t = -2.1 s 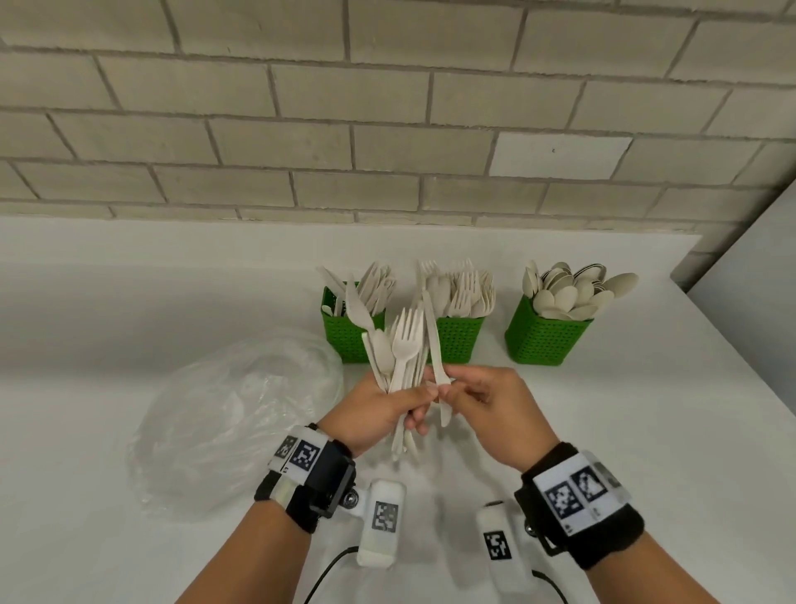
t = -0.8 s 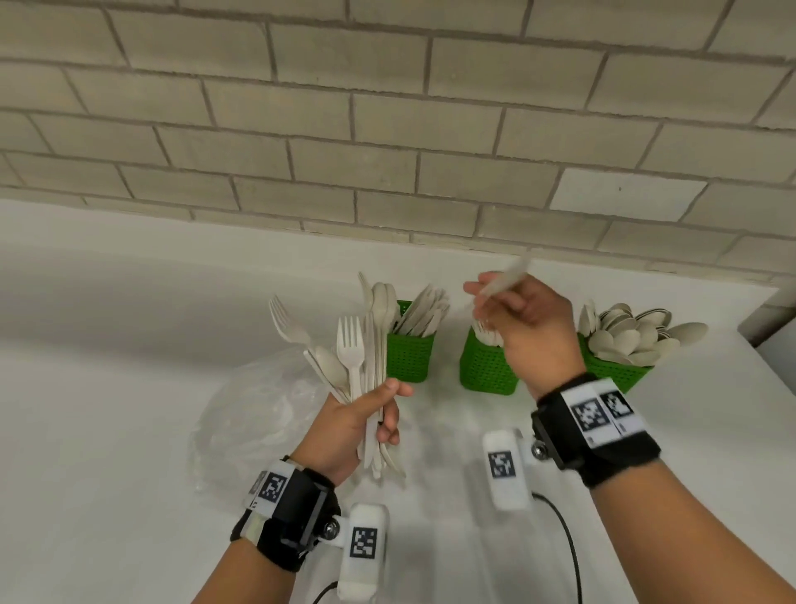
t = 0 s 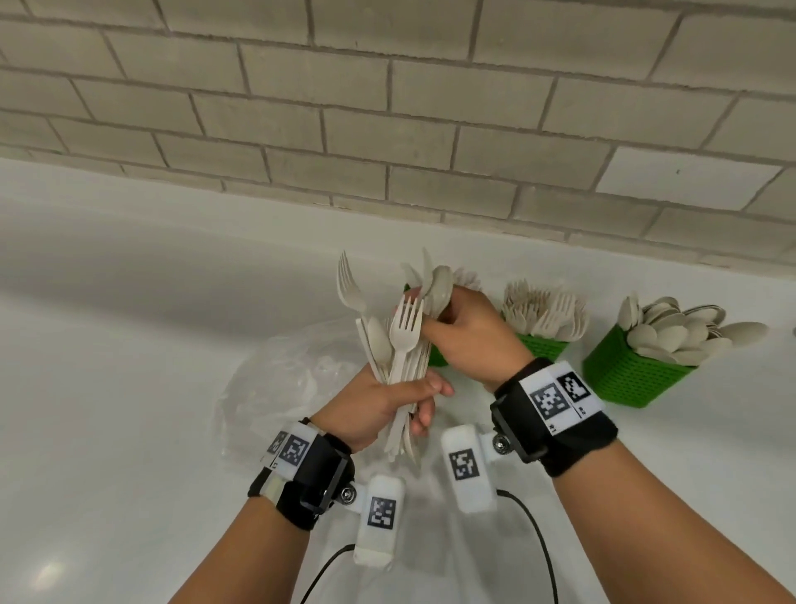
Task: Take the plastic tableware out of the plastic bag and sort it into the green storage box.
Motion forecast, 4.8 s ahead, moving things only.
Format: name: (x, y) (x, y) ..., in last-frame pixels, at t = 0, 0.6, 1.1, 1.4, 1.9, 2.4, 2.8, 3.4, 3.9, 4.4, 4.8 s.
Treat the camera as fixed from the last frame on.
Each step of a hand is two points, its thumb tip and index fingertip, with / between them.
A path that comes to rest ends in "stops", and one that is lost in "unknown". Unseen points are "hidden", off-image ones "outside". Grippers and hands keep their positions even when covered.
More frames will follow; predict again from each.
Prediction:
bunch of white plastic cutlery: (400, 355) (431, 380) (436, 363) (448, 370) (423, 363) (398, 355) (385, 349) (392, 359) (426, 369) (474, 383) (492, 378)
white plastic knife: hidden hidden hidden (480, 342) (465, 370) (479, 344) (445, 290) hidden hidden hidden hidden
white plastic spoon: hidden hidden hidden hidden hidden hidden hidden (446, 325) (476, 351) (535, 372) (581, 387)
left hand: (440, 382)/(448, 392) (468, 391)/(470, 399) (451, 385)/(455, 400) (472, 384)/(465, 384) (464, 385)/(467, 342) (431, 346)/(430, 344) (415, 344)/(428, 339) (427, 349)/(439, 343) (462, 362)/(468, 367) (511, 382)/(522, 394) (534, 377)/(537, 384)
right hand: (406, 310)/(405, 313) (423, 322)/(413, 272) (429, 351)/(436, 318) (501, 311)/(500, 310) (526, 397)/(517, 386) (473, 342)/(483, 350) (457, 270)/(457, 259) (464, 300)/(467, 312) (490, 340)/(499, 328) (560, 345)/(568, 318) (646, 363)/(646, 334)

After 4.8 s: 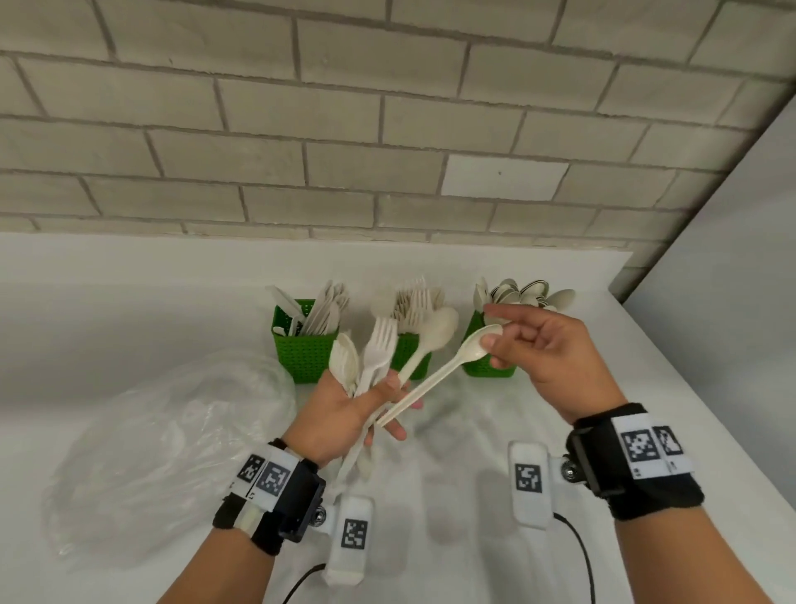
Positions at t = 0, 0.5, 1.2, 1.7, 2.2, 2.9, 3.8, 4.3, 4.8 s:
bunch of white plastic cutlery: (364, 384) (379, 374) (388, 376) (397, 371) (397, 376) (367, 388) (228, 359) (216, 360) (265, 366)
white plastic spoon: (442, 374) (577, 282) (544, 284) (529, 297) hidden hidden hidden hidden hidden
white plastic knife: hidden hidden (399, 414) (410, 406) (413, 409) (415, 392) (360, 254) (316, 298) hidden
white plastic fork: hidden hidden hidden hidden hidden (446, 321) (258, 250) (257, 256) (346, 269)
left hand: (400, 374)/(407, 379) (410, 367)/(419, 367) (422, 369)/(431, 366) (435, 365)/(443, 361) (439, 369)/(452, 365) (405, 380)/(411, 388) (251, 323)/(267, 319) (244, 327)/(264, 326) (299, 346)/(318, 348)
right hand: (486, 341)/(482, 316) (629, 251)/(612, 233) (585, 244)/(571, 229) (549, 274)/(534, 265) (505, 296)/(502, 288) (434, 347)/(450, 344) (348, 304)/(343, 299) (313, 293)/(316, 284) (360, 229)/(346, 230)

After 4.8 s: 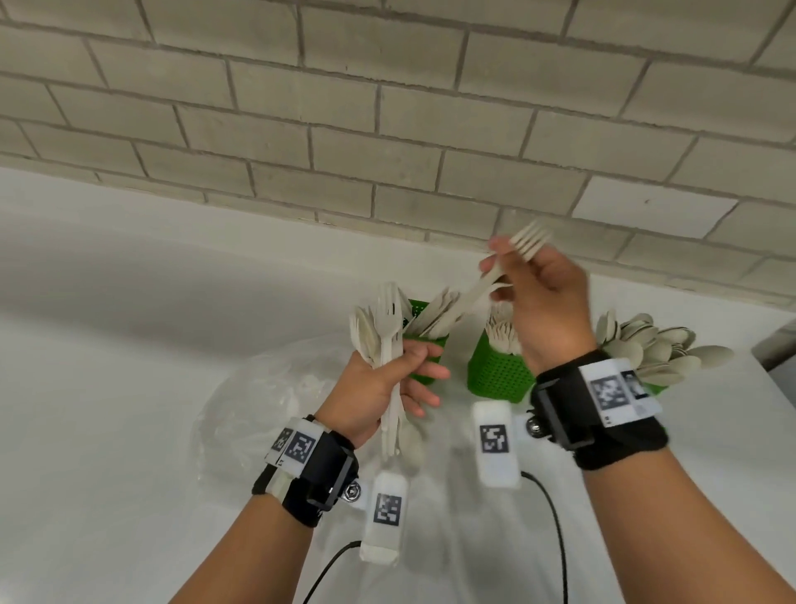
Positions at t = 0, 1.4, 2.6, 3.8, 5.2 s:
bunch of white plastic cutlery: (387, 359) (411, 359) (412, 356) (414, 356) (422, 360)
white plastic fork: (485, 281) (566, 296) hidden hidden hidden
left hand: (422, 347)/(437, 352) (449, 357)/(448, 363) (449, 355)/(448, 362) (458, 349)/(467, 366) (451, 349)/(475, 354)
right hand: (508, 244)/(494, 243) (576, 277)/(604, 228) (557, 300)/(551, 274) (483, 310)/(483, 291) (606, 260)/(595, 258)

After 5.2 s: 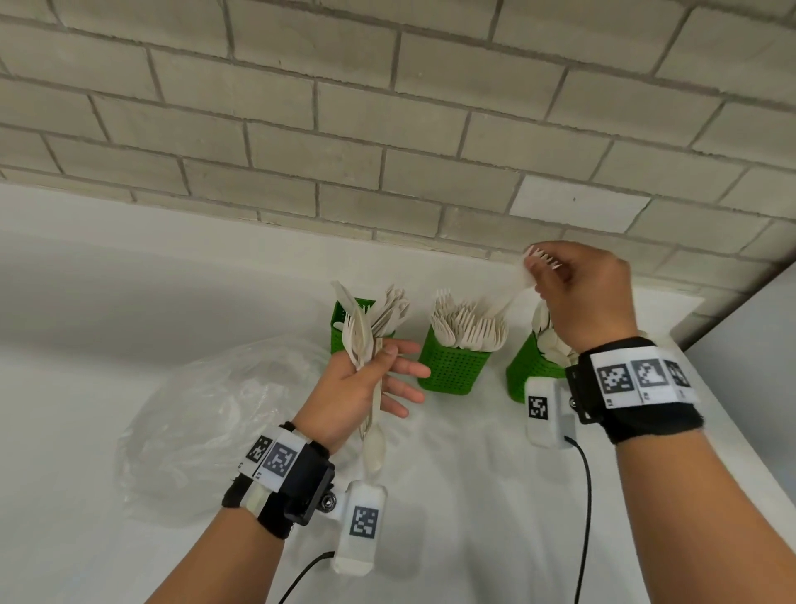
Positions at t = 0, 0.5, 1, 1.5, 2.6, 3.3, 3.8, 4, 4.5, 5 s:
bunch of white plastic cutlery: (364, 357) (368, 358) (358, 352) (338, 356) (451, 359) (459, 363) (423, 363) (434, 375) (439, 382) (431, 405)
white plastic fork: (516, 289) (493, 294) hidden hidden hidden hidden hidden hidden hidden hidden
white plastic spoon: (376, 417) (380, 421) (385, 389) (429, 316) (614, 317) hidden hidden hidden hidden hidden
white plastic spoon: hidden hidden hidden hidden hidden (471, 359) (625, 299) (594, 319) hidden hidden
left hand: (393, 344)/(417, 349) (399, 345)/(422, 349) (369, 315)/(402, 312) (364, 331)/(392, 333) (465, 343)/(486, 355) (481, 354)/(476, 389) (441, 353)/(463, 365) (443, 371)/(462, 367) (455, 368)/(474, 387) (437, 375)/(495, 408)
right hand: (533, 253)/(525, 252) (505, 280)/(494, 250) (393, 389)/(401, 384) (474, 323)/(468, 322) (649, 294)/(634, 268) (520, 323)/(515, 318) (675, 258)/(664, 249) (613, 305)/(601, 294) (470, 340)/(464, 323) (458, 358)/(452, 344)

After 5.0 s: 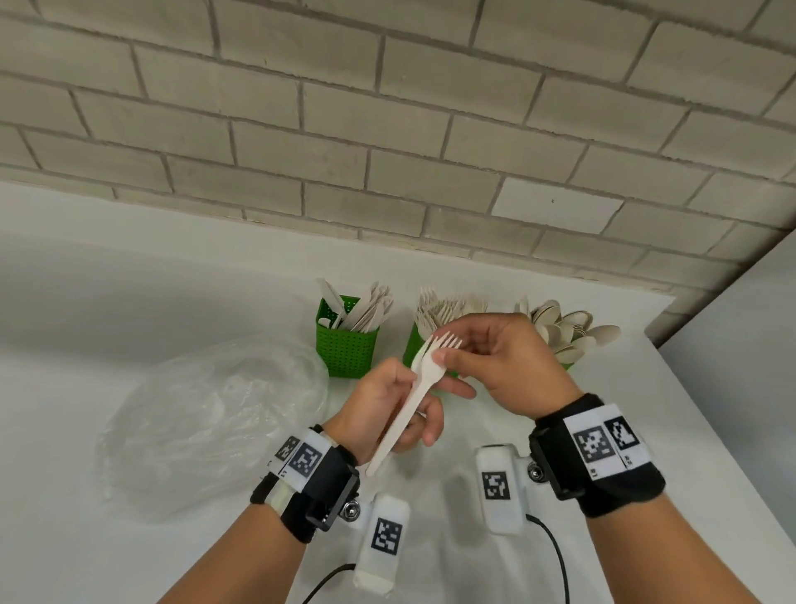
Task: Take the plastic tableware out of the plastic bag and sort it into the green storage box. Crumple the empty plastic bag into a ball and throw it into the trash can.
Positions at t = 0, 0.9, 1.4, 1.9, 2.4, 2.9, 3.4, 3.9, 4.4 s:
bunch of white plastic cutlery: (413, 396) (475, 287) (469, 280) hidden hidden hidden hidden hidden hidden
clear plastic bag: (211, 423) (211, 423) (211, 423) (211, 423) (183, 433) (307, 459) (401, 452) (470, 454) (485, 435)
left hand: (419, 367)/(474, 398) (346, 389)/(331, 370) (349, 412)/(332, 382) (348, 416)/(335, 385) (301, 423)/(327, 396) (248, 357)/(258, 326) (333, 412)/(336, 407) (402, 449)/(414, 422) (442, 412)/(440, 334)
right hand: (439, 350)/(433, 337) (493, 253)/(480, 233) (495, 250)/(475, 244) (458, 293)/(463, 252) (405, 326)/(395, 296) (366, 370)/(355, 372) (455, 328)/(461, 342) (521, 378)/(528, 326) (473, 418)/(472, 402)

